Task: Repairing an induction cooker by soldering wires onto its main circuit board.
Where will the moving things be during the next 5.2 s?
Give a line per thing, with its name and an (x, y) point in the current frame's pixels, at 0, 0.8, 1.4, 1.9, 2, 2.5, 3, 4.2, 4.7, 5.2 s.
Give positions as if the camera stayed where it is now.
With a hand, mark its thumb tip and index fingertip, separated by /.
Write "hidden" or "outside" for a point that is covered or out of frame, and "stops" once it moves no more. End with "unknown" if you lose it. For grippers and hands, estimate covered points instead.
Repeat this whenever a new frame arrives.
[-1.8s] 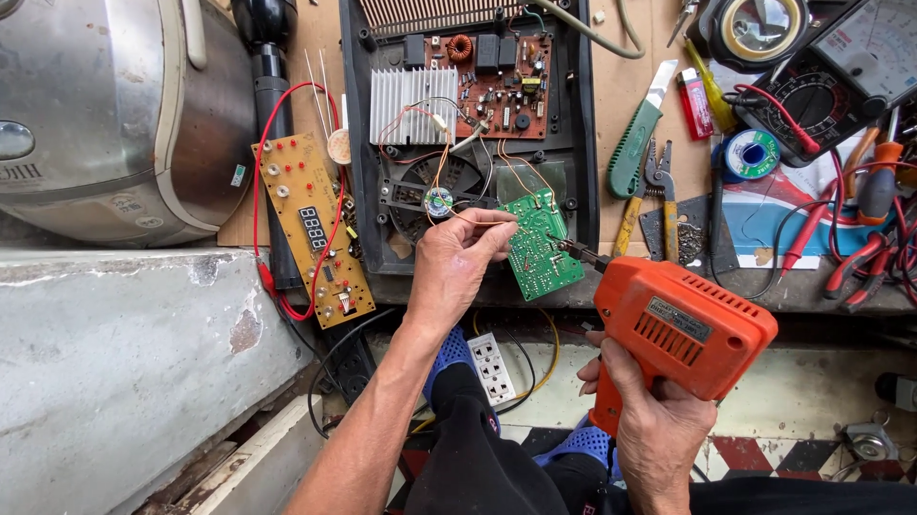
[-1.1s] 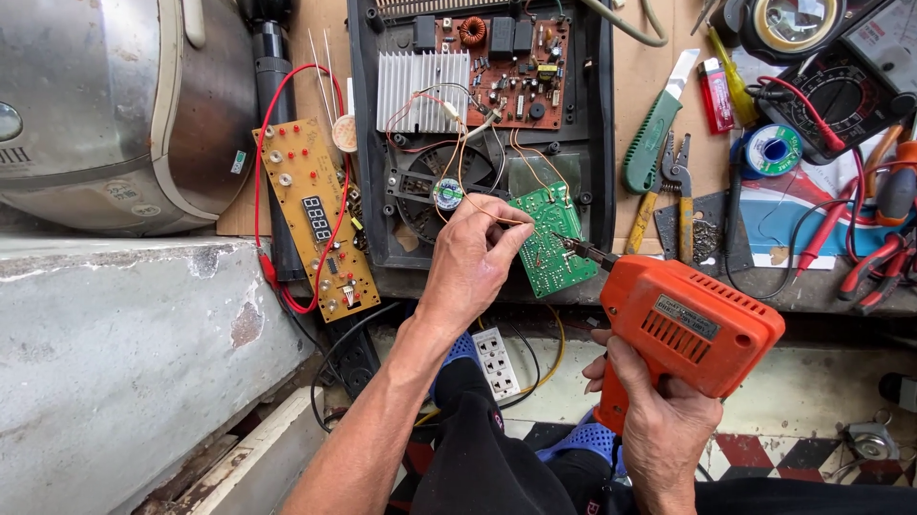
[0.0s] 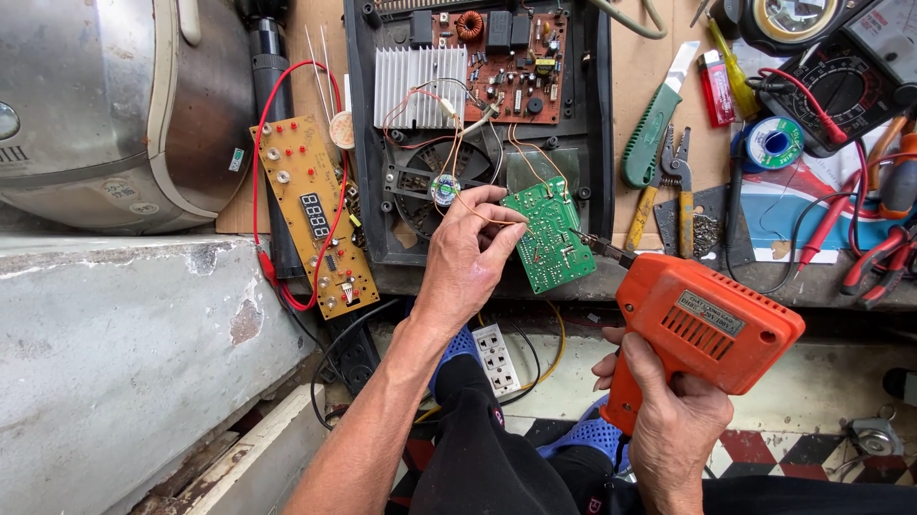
orange soldering gun: (693, 322) (696, 325) (691, 328) (676, 333) (674, 333) (664, 333) (664, 333) (678, 334) (683, 338) (689, 338)
thin orange wire: (456, 189) (455, 190) (455, 189) (455, 190) (455, 189) (455, 191) (455, 190) (440, 201) (454, 220) (432, 227)
left hand: (521, 229)/(523, 226) (521, 231)/(523, 228) (522, 230)/(523, 228) (521, 230)/(523, 227) (521, 230)/(522, 227) (521, 230)/(522, 227) (521, 230)/(522, 228) (511, 233)/(515, 231) (527, 255)/(528, 251) (510, 257)/(508, 255)
right hand: (636, 337)/(645, 314) (637, 341)/(647, 316) (636, 347)/(640, 328) (621, 351)/(627, 333) (621, 352)/(626, 334) (613, 352)/(615, 337) (613, 352)/(615, 336) (623, 352)/(628, 331) (629, 355)/(631, 339) (636, 355)/(641, 331)

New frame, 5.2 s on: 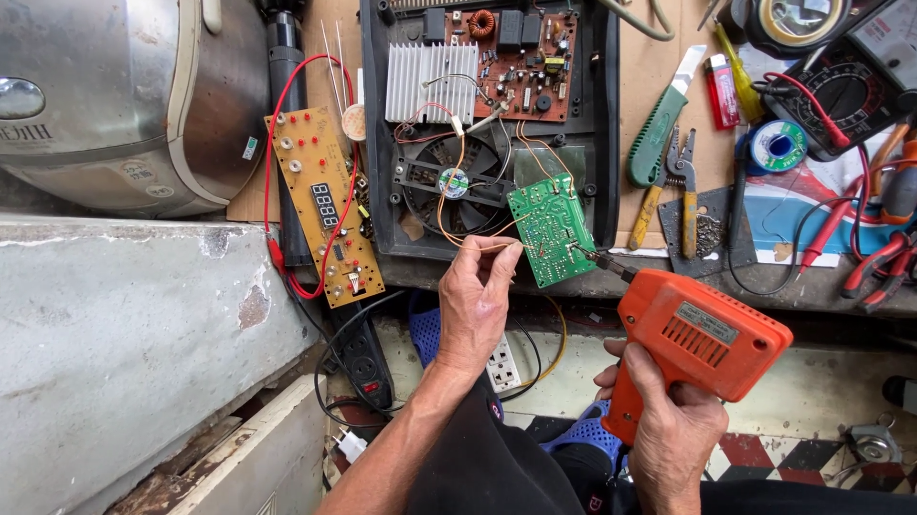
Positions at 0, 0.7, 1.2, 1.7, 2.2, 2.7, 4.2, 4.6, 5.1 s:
orange soldering gun: (691, 333) (674, 334) (661, 331) (657, 329) (651, 330) (654, 332) (658, 337) (680, 335) (687, 337)
thin orange wire: (440, 217) (450, 219) (452, 213) (458, 205) (458, 205) (459, 205) (459, 204) (487, 236) (506, 238)
left hand: (515, 249)/(514, 248) (518, 251)/(519, 250) (520, 244)/(520, 243) (523, 238)/(524, 240) (521, 239)/(522, 240) (523, 241)/(523, 239) (522, 241)/(522, 241) (537, 295)/(531, 290) (547, 297)/(541, 296)
right hand: (638, 349)/(644, 326) (619, 350)/(638, 322) (610, 349)/(632, 321) (604, 345)/(619, 330) (601, 349)/(625, 321) (603, 349)/(611, 344) (603, 350)/(631, 326) (620, 349)/(658, 317) (626, 351)/(664, 320)

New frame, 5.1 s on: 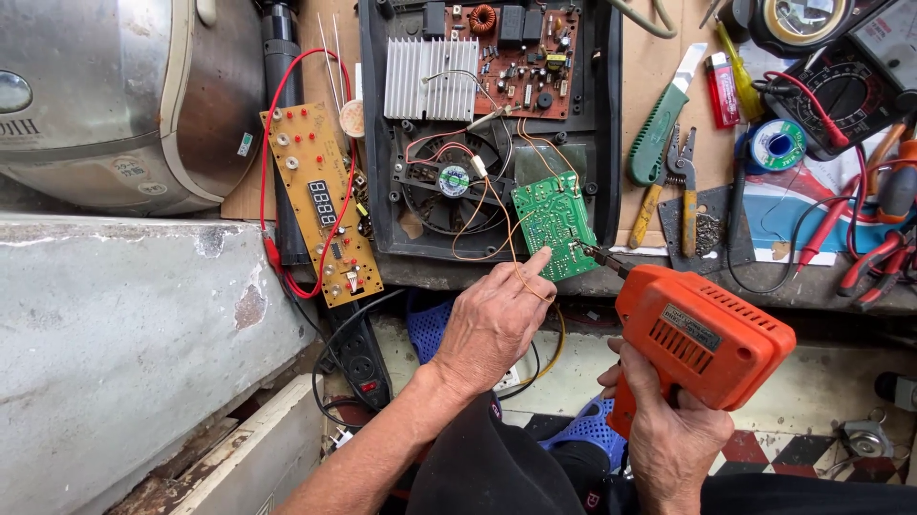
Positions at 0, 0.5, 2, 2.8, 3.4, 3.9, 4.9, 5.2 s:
orange soldering gun: (691, 335) (693, 335) (689, 340) (673, 339) (667, 337) stops
thin orange wire: (509, 236) (520, 234) (448, 210) (457, 210) stops
left hand: (549, 295)/(544, 294) (530, 294)/(544, 288) (519, 238)/(521, 236) (528, 240)/(529, 238) stops
right hand: (630, 350)/(667, 318) (632, 346)/(652, 326) (629, 351)/(657, 325) (618, 353)/(634, 334) (613, 354)/(624, 341) stops

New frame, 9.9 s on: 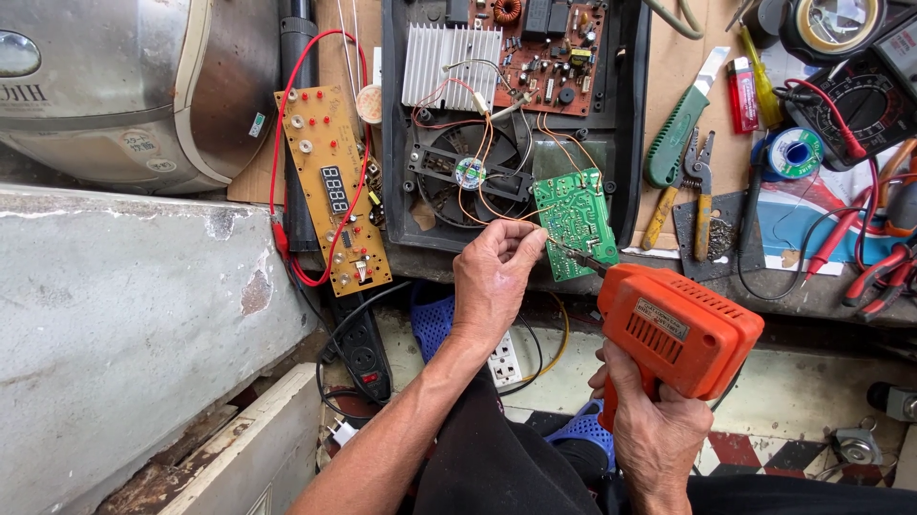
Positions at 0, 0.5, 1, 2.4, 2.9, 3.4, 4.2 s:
orange soldering gun: (666, 329) (664, 328) (682, 333) (697, 333) (728, 335) (701, 333) (697, 341)
right hand: (614, 347)/(623, 338) (613, 347)/(623, 337) (623, 344)/(623, 338) (638, 339)/(640, 336) (666, 340)/(673, 321) (641, 332)/(682, 311) (633, 332)/(642, 326)

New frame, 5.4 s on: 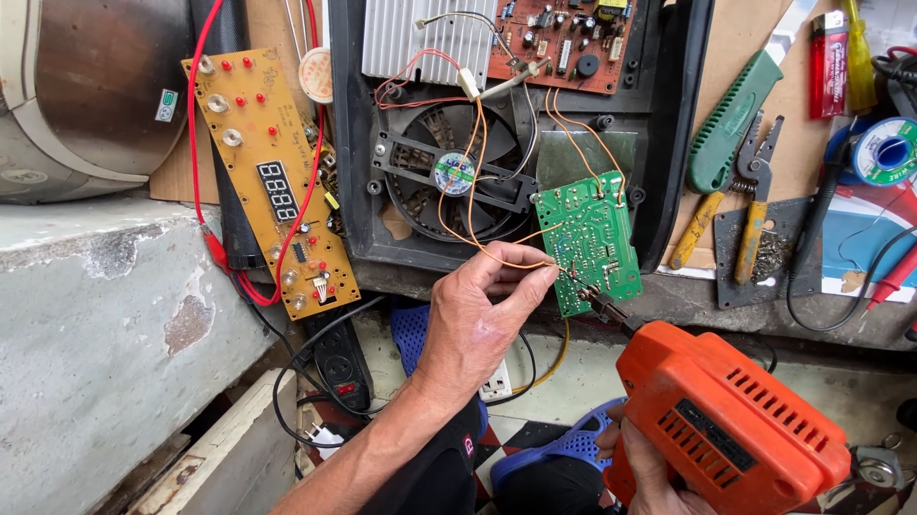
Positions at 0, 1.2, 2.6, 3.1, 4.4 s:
orange soldering gun: (714, 418) (711, 415) (729, 423) (711, 417) (736, 427)
thin orange wire: (470, 217) (467, 219) (467, 218) (472, 214) (490, 165)
left hand: (550, 277)/(549, 268) (551, 274)/(550, 271) (552, 275)/(552, 269) (550, 272)/(552, 269) (562, 251)/(560, 251)
right hand: (640, 398)/(664, 377) (635, 399)/(631, 397) (653, 400)/(671, 378) (641, 400)/(655, 384) (660, 404)/(687, 380)

